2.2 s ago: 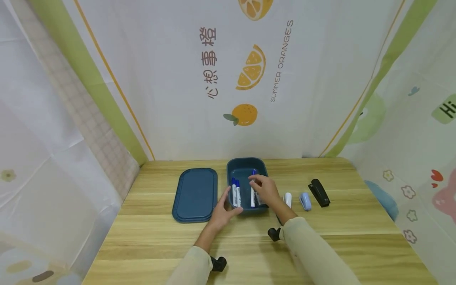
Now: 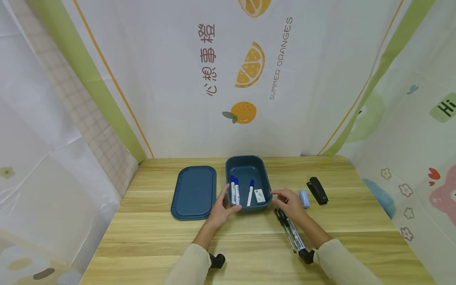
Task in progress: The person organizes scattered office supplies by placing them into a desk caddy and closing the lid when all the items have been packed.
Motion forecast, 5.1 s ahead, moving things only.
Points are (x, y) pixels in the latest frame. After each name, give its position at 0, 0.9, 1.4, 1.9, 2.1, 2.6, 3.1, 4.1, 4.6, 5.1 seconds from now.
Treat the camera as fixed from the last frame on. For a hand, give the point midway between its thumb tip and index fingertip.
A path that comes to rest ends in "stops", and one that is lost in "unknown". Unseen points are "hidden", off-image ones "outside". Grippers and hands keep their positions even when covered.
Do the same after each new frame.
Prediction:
white marker with blue cap: (294, 232) (294, 232) (296, 234) (297, 234) (297, 234) (294, 225) (284, 213) (265, 194) (259, 187) (253, 186)
right hand: (269, 197) (283, 217) (282, 220) (284, 222) (284, 222) (284, 213) (277, 202) (259, 184) (255, 177) (248, 175)

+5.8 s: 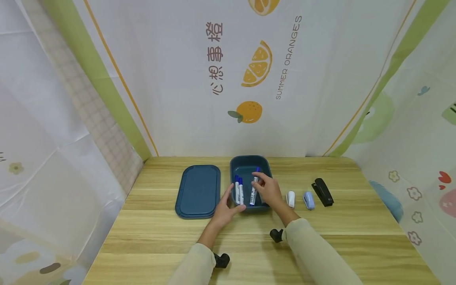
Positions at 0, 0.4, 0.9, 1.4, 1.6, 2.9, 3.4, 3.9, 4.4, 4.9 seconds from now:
white marker with blue cap: (254, 187) (245, 191) stops
clear pen with black cap: (294, 231) (294, 231) (294, 231) (294, 231) (294, 231) (294, 231) (296, 231) (298, 227) (295, 217) (276, 203)
right hand: (249, 178) (249, 179) (259, 185) (270, 192) (274, 196) (283, 221) (284, 222) (288, 219) (286, 210) (268, 197)

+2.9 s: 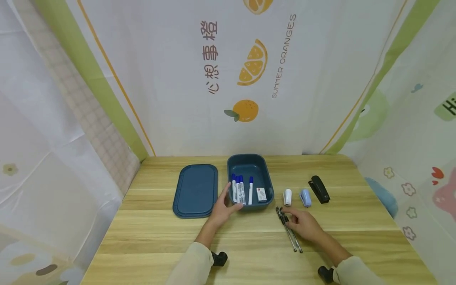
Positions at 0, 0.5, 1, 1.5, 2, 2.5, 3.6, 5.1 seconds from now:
clear pen with black cap: (291, 229) (292, 229) (295, 225) (292, 214) (273, 201) (262, 188) (246, 190) (246, 190)
right hand: (280, 218) (281, 220) (285, 217) (283, 208) (265, 195) (255, 184) (245, 181) (269, 201)

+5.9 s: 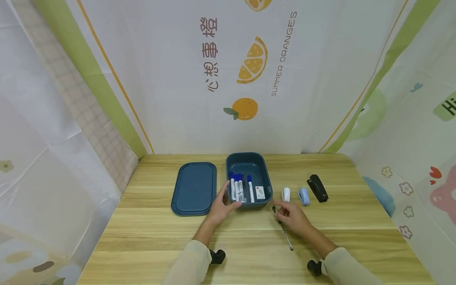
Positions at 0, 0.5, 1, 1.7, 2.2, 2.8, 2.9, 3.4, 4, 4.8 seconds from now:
clear pen with black cap: (283, 227) (282, 227) (283, 227) (282, 215) (270, 200) (255, 186) (255, 186) (254, 184) (247, 187) (247, 187)
right hand: (270, 210) (268, 218) (271, 217) (274, 204) (262, 191) (249, 176) (248, 176) (247, 176) (245, 175) (254, 175)

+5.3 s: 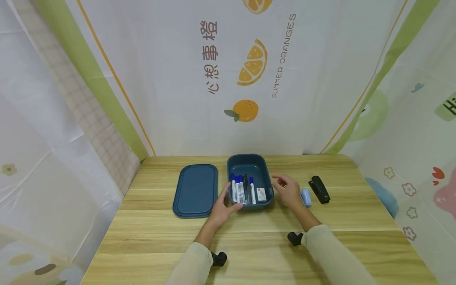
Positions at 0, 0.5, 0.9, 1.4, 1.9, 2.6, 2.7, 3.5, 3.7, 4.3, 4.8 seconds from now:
black stapler: (319, 189) (319, 189) (319, 189) (319, 189) (319, 189) (320, 189) (320, 189) (314, 188) (312, 186) (298, 174) (281, 166)
right hand: (270, 180) (284, 183) (290, 187) (300, 188) (309, 189) (316, 192) (317, 191) (315, 191) (313, 188) (300, 176) (282, 168)

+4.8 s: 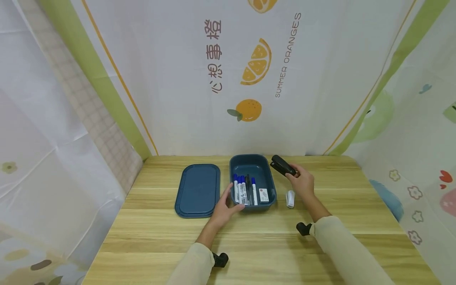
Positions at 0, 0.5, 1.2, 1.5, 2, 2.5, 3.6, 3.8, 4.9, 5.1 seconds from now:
black stapler: (284, 167) (271, 166) (259, 168) (254, 169) (251, 171) stops
right hand: (284, 169) (271, 168) (258, 171) (253, 171) (252, 173) (251, 173) (252, 171) (251, 171) (273, 177) (279, 182)

